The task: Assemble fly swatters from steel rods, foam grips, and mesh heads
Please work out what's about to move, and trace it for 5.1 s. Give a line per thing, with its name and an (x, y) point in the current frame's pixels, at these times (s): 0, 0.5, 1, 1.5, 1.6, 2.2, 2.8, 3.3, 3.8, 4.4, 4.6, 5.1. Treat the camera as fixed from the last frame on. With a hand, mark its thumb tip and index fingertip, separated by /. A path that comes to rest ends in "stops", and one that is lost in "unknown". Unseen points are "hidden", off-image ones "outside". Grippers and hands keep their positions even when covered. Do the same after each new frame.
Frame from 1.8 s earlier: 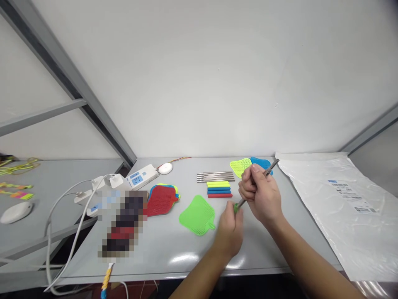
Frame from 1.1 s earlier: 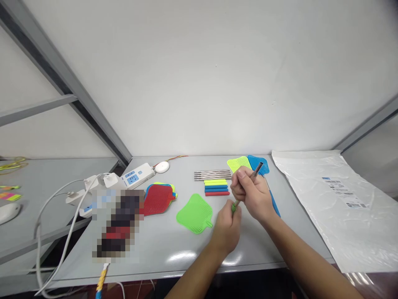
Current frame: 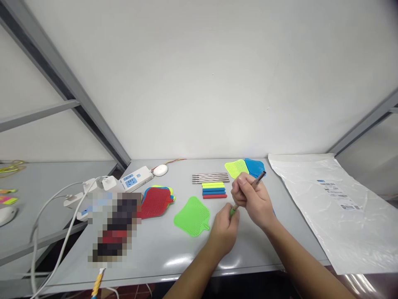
green foam grip: (231, 213) (229, 215) hidden hidden hidden hidden hidden (198, 221) hidden hidden hidden hidden
telescopic steel rod: (249, 191) (236, 201) (237, 204) (237, 206) (237, 202) hidden hidden (198, 203) (139, 218) (233, 198) (240, 195) (238, 199)
green mesh swatter head: (192, 217) (192, 217) (192, 217) (192, 217) (192, 217) (192, 217) (192, 217) (192, 217) (195, 224) (270, 175) (275, 160) (257, 167)
left hand: (238, 211)/(239, 217) (238, 211)/(242, 205) (238, 215)/(245, 209) (237, 215)/(246, 210) (238, 212)/(245, 208) (239, 213)/(246, 208) (239, 214)/(247, 210) (205, 213)/(208, 218) (145, 226)/(157, 237) (232, 207)/(233, 222) (240, 202)/(238, 217) (239, 205)/(237, 218)
right hand: (240, 179)/(238, 194) (225, 196)/(217, 201) (230, 207)/(215, 207) (226, 207)/(216, 206) (225, 201)/(218, 195) (231, 188)/(233, 208) (229, 194)/(233, 211) (220, 196)/(211, 190) (196, 243)/(195, 225) (277, 178)/(275, 164) (282, 164)/(286, 151) (262, 172)/(267, 157)

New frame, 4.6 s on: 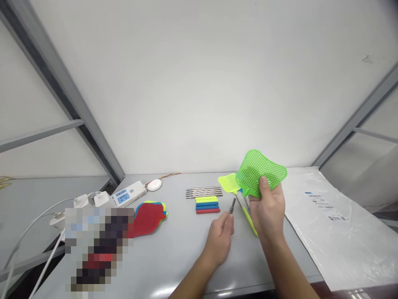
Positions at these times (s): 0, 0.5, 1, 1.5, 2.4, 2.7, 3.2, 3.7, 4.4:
green foam grip: hidden hidden hidden hidden hidden hidden (219, 252) (221, 236) (222, 218)
telescopic steel rod: (232, 208) (230, 212) (228, 212) (223, 212) (226, 211) (226, 211) (225, 213) (227, 213) (206, 200)
green mesh swatter head: (260, 174) (245, 180) (241, 179) (232, 179) (235, 176) (236, 177) (230, 180) (238, 183) (182, 174)
left hand: (232, 215)/(231, 231) (231, 218)/(230, 233) (228, 218)/(228, 232) (223, 218)/(224, 234) (227, 219)/(226, 234) (227, 218)/(226, 234) (222, 217)/(226, 235) (228, 215)/(226, 233) (207, 202)/(219, 203)
right hand: (264, 177)/(268, 165) (249, 184)/(253, 171) (246, 183)/(249, 171) (237, 181)/(237, 170) (240, 179)/(241, 169) (240, 180)/(243, 169) (235, 182)/(236, 173) (241, 188)/(241, 179) (219, 217)/(216, 210)

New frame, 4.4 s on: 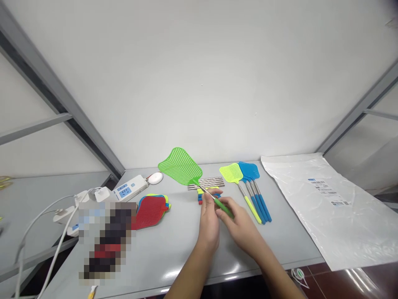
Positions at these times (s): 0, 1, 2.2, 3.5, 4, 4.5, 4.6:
green foam grip: (224, 208) (232, 226) hidden hidden hidden (245, 218) (244, 221)
telescopic steel rod: (207, 192) (200, 209) (170, 207) (164, 200) (158, 200) stops
green mesh swatter head: (180, 167) (150, 179) (87, 169) (39, 163) (14, 163) (10, 165) (22, 166)
left hand: (208, 194)/(220, 194) (182, 195)/(194, 199) (162, 202)/(176, 210) (166, 197)/(177, 202) (143, 191)/(155, 197) (130, 187)/(141, 194) (134, 187)/(144, 196)
right hand: (221, 208)/(218, 201) (227, 230)/(225, 234) (218, 232)/(222, 244) (234, 225)/(240, 233) (243, 226)/(249, 233) (242, 222)/(249, 227) (242, 223)/(250, 229)

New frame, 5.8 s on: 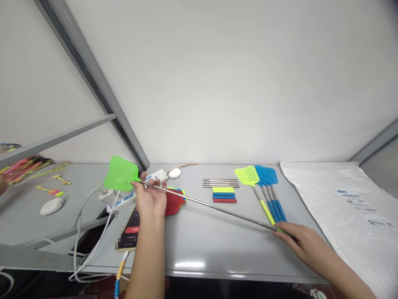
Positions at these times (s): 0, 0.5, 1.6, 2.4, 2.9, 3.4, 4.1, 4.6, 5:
green foam grip: (281, 231) (272, 219) hidden (287, 200) (270, 191) (269, 199) (273, 210) (270, 210) (270, 211)
telescopic steel rod: (206, 204) (241, 199) (235, 203) (281, 187) (265, 182) (261, 186) (261, 190) (257, 190) (257, 189)
green mesh swatter head: (121, 174) (196, 170) (207, 182) (271, 166) (253, 164) (250, 169) (249, 172) stops
left hand: (131, 179)/(146, 175) (206, 176)/(215, 175) (218, 186)/(225, 182) (255, 206)/(258, 203) (253, 209)/(257, 210) (253, 209)/(258, 211) (252, 209)/(256, 210) (271, 209)/(262, 192) (270, 210)/(265, 193)
right hand: (277, 232)/(272, 231) (272, 221)/(268, 223) (242, 212)/(244, 222) (285, 202)/(285, 205) (270, 194)/(270, 197) (269, 200)/(270, 203) (278, 199)/(281, 200) (273, 199)/(272, 196) (272, 199)/(272, 197)

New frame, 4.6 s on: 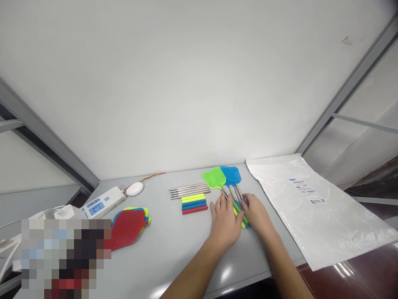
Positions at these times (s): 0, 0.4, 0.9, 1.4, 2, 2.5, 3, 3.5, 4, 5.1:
green mesh swatter head: (215, 178) (216, 176) (218, 173) (219, 171) (220, 174) stops
red mesh swatter head: (127, 228) (127, 228) (127, 228) (127, 228) (127, 228) (127, 228) (127, 228) (127, 228) (125, 230) (150, 254)
left hand: (240, 211)/(232, 195) (240, 213)/(234, 195) (242, 214)/(237, 196) (234, 189)/(231, 184) (233, 189)/(232, 185) (230, 209)/(233, 205) (237, 236)/(241, 227) (158, 233)/(160, 221) (141, 231)/(147, 222) (183, 230)/(185, 227)
right hand: (242, 199)/(242, 196) (241, 200)/(241, 198) (240, 199)/(242, 199) (240, 200)/(241, 199) (244, 199)/(244, 198) (246, 200)/(245, 197) (246, 208)/(244, 207) (242, 216)/(245, 218) (199, 200)/(201, 202) (186, 183)/(187, 184)

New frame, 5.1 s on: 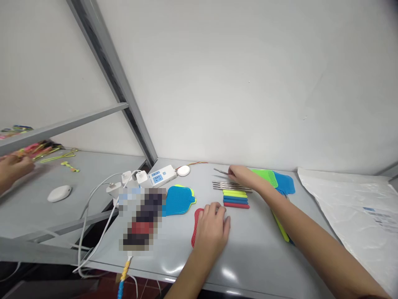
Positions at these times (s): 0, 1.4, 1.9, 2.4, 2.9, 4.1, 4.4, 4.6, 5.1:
telescopic steel rod: (229, 174) (286, 235) (281, 230) (290, 206) (265, 200) (262, 200) (241, 208) (240, 213) hidden
red foam grip: (236, 205) (242, 213) (241, 227) (242, 223) (240, 220) (239, 221) (232, 224) (236, 220) (237, 220)
left hand: (228, 218)/(228, 215) (234, 215)/(236, 218) (249, 228)/(251, 222) (248, 227)/(251, 224) (244, 225)/(249, 223) (243, 224)/(246, 224) (236, 222)/(240, 222) (241, 223)/(244, 220) (240, 223)/(244, 224)
right hand: (230, 175)/(231, 176) (275, 227)/(269, 225) (269, 226)/(266, 222) (278, 197)/(279, 200) (252, 197)/(250, 200) (248, 198)/(247, 201) (237, 212)/(229, 206) (241, 203)/(236, 198) (244, 190)/(241, 203)

